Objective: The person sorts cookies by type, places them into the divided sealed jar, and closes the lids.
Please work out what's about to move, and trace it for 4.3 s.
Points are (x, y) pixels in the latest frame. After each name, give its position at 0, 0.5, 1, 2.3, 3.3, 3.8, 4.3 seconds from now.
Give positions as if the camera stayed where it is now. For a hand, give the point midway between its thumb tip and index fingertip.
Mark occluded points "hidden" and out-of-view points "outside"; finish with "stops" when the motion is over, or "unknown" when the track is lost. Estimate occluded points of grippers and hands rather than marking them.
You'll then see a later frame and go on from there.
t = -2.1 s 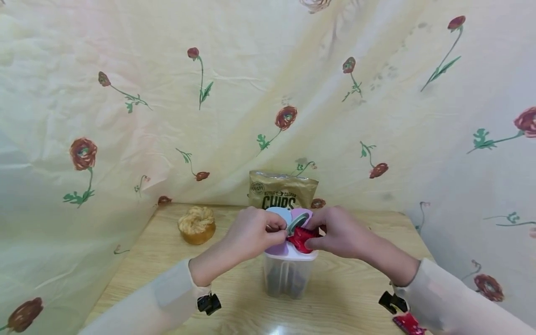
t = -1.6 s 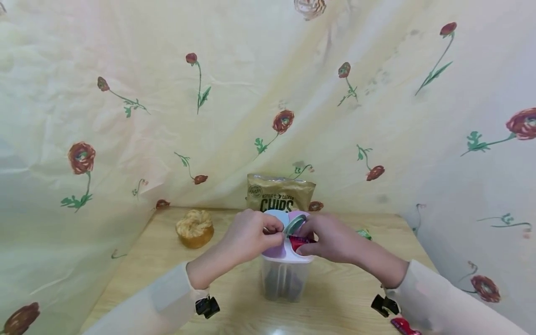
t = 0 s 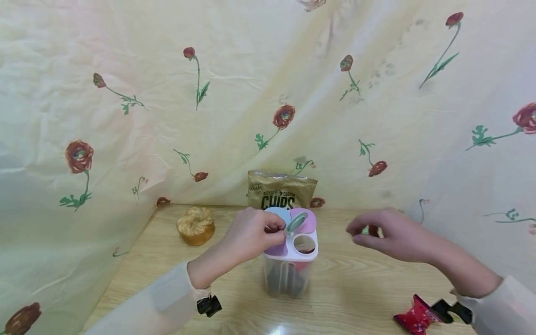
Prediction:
red cookie packet: (417, 317) (417, 317) (417, 317) (413, 317) (365, 248) (319, 231) (301, 238)
right hand: (359, 239) (418, 265) (436, 291) (428, 312) (385, 240) (343, 223) (322, 236)

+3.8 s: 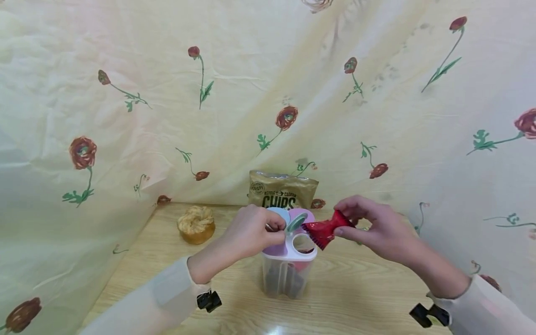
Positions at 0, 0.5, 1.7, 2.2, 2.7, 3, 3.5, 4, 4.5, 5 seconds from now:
red cookie packet: (326, 229) (307, 237) (300, 242) (301, 242) (301, 239) (302, 240) (303, 238) (299, 242) (299, 247) (303, 243)
right hand: (344, 224) (323, 236) (309, 245) (309, 247) (304, 241) (304, 243) (305, 241) (314, 242) (313, 248) (316, 231)

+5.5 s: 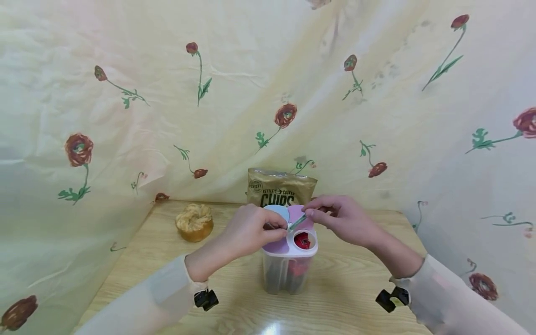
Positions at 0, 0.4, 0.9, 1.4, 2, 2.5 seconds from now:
mint green jar flip lid: (298, 221) (297, 229) (301, 239) (301, 242) stops
left hand: (296, 234) (289, 227) (275, 221) stops
right hand: (315, 213) (317, 225) (320, 240) (319, 249) (317, 252) unknown

